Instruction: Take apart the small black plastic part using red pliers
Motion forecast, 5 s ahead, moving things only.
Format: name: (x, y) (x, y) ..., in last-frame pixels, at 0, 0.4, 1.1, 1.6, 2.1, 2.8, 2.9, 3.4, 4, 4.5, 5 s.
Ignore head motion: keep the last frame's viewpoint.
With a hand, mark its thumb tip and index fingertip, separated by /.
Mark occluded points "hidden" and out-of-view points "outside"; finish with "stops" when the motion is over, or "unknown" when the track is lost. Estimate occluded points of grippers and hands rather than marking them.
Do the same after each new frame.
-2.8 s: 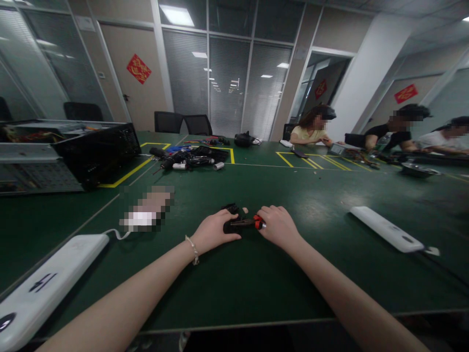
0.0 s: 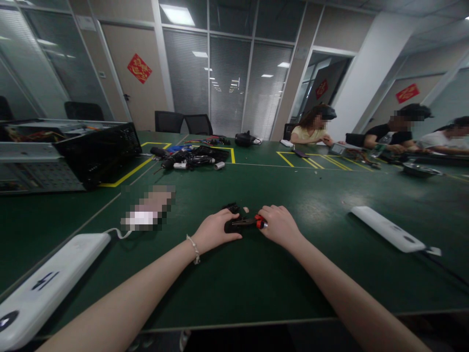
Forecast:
red-handled pliers: (258, 222) (258, 223) (258, 222) (258, 222) (259, 223) (259, 222) (259, 222) (259, 223) (268, 213) (277, 211) (277, 211)
right hand: (261, 223)/(260, 219) (261, 224)/(260, 218) (261, 224)/(260, 219) (262, 224)/(260, 219) (261, 224)/(260, 219) (263, 224)/(261, 221) (262, 224)/(261, 220) (262, 223)/(263, 220) (268, 218)/(268, 217) (280, 213)/(281, 213) (281, 214)/(280, 212)

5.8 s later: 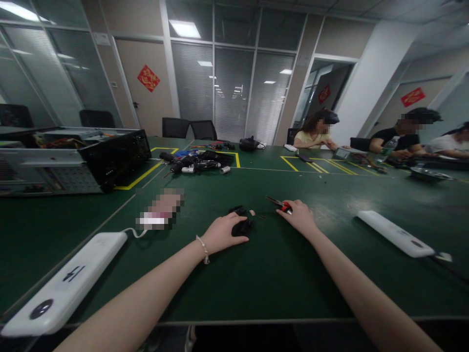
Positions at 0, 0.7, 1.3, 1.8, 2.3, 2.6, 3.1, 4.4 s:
small black plastic part: (242, 228) (241, 228) (241, 227) (233, 208) (221, 197) (226, 199) stops
small black plastic part: (237, 211) (237, 211) (237, 211) (237, 211) (237, 211) (237, 211) (237, 211) (240, 222)
left hand: (249, 240)/(248, 218) (248, 240)/(247, 218) (249, 240)/(248, 218) (238, 216)/(238, 199) (226, 203)/(225, 192) (228, 204)/(228, 192) (227, 207)/(230, 196) (244, 229)/(242, 219)

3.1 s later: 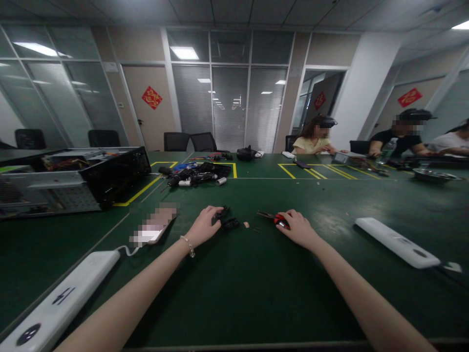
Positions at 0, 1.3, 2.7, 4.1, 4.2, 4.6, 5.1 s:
red-handled pliers: (278, 220) (276, 219) (255, 225) (251, 233) stops
small black plastic part: (230, 225) (232, 236) (231, 238) stops
left hand: (220, 221)/(223, 209) (236, 243)/(236, 232) (237, 248)/(235, 229) (236, 256)/(237, 228) stops
right hand: (278, 225)/(279, 214) (280, 226)/(279, 214) (260, 230)/(253, 215) (256, 237)/(251, 228) (257, 236)/(251, 228) (257, 236)/(253, 229) (258, 235)/(255, 229)

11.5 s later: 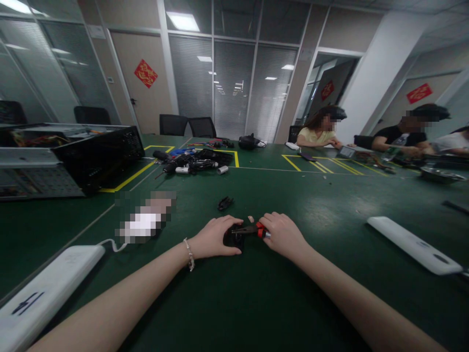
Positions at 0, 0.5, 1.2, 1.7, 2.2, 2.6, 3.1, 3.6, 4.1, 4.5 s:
left hand: (240, 255)/(244, 222) (241, 254)/(241, 225) (241, 256)/(236, 236) stops

